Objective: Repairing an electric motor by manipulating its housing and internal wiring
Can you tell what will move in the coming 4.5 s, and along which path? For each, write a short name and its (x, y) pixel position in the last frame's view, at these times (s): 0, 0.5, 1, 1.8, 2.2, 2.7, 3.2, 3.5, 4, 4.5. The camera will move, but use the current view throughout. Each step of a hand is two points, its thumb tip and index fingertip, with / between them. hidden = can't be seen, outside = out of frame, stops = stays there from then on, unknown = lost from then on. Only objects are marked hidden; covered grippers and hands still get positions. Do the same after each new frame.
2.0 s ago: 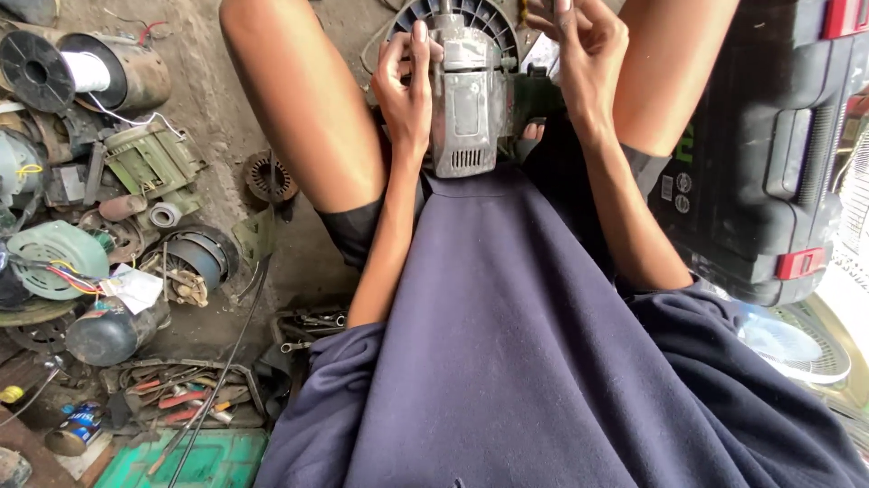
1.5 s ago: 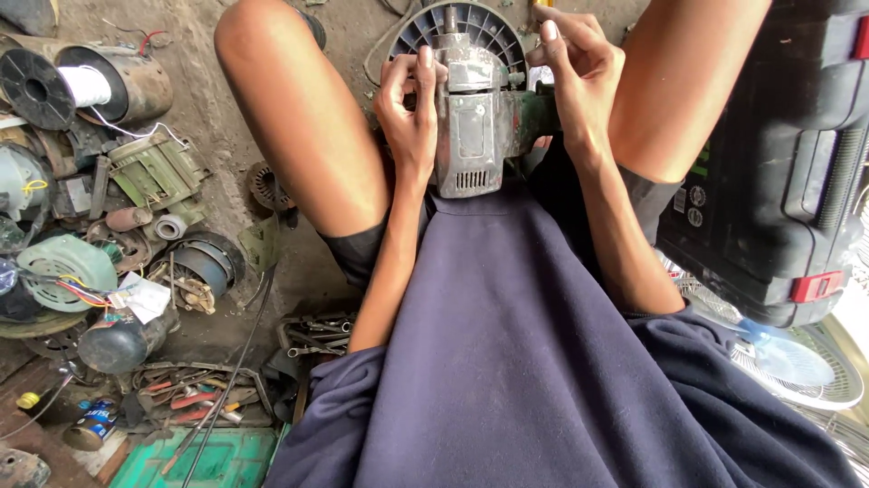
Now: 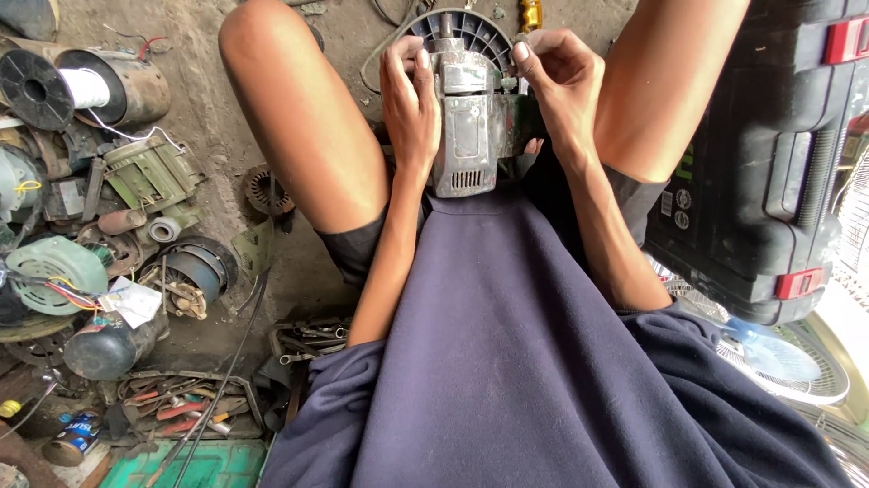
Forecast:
left hand: (424, 59)/(419, 43) (488, 77)/(485, 75) (492, 79)/(487, 70) (489, 83)/(472, 52) (484, 79)/(473, 54) (424, 55)/(420, 42) (431, 57)/(425, 46) (431, 55)/(424, 43) (434, 56)/(424, 43) (450, 50)/(428, 41)
right hand: (515, 53)/(520, 48) (483, 91)/(494, 65) (497, 75)/(509, 58) (491, 79)/(497, 67) (489, 79)/(493, 64) (485, 62)/(492, 58) (470, 51)/(489, 54) (466, 44)/(487, 45) (470, 40)/(483, 45) (469, 50)/(484, 44)

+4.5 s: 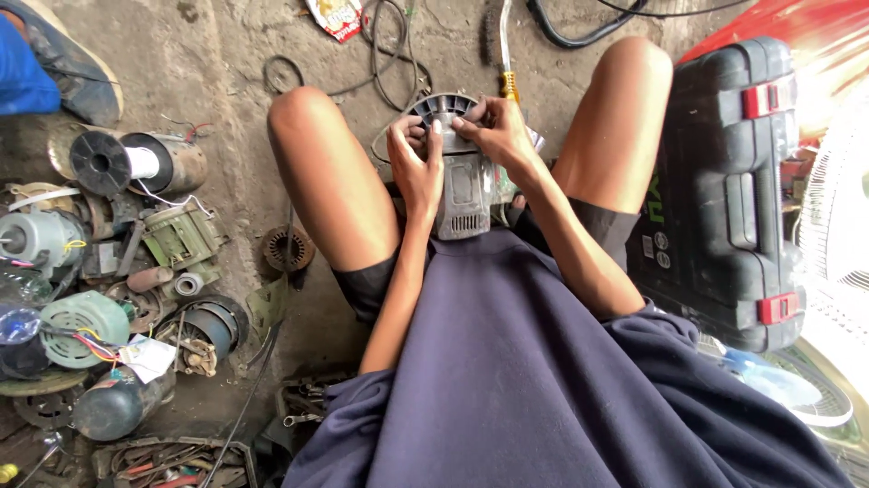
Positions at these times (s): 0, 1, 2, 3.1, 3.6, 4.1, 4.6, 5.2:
right hand: (453, 127)/(464, 123) (451, 119)/(460, 116) (461, 126)/(467, 123) (459, 121)/(465, 120) (458, 113)/(465, 112) (484, 108)/(483, 113) (482, 117)/(484, 115) (464, 143)/(479, 144)

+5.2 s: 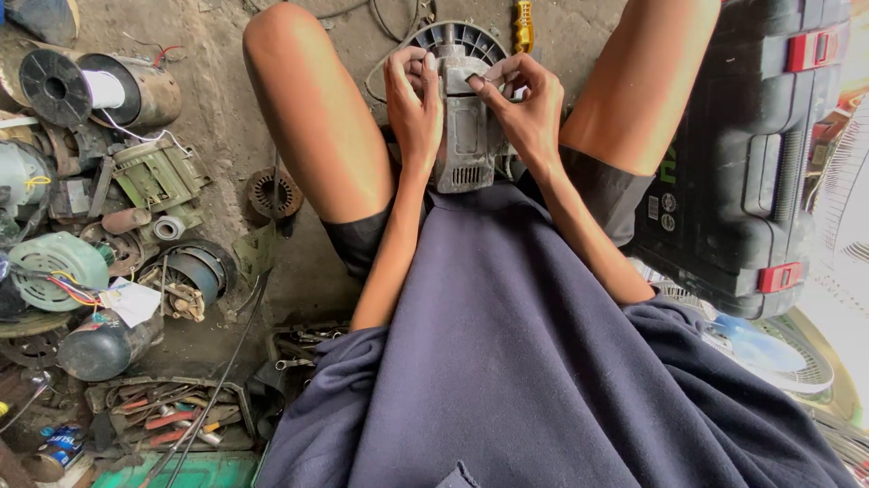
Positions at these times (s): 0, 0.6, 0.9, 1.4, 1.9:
left hand: (432, 60)/(426, 56) (434, 64)/(425, 58) (432, 61)/(424, 55) (425, 7)/(413, 15) (411, 6)/(411, 38)

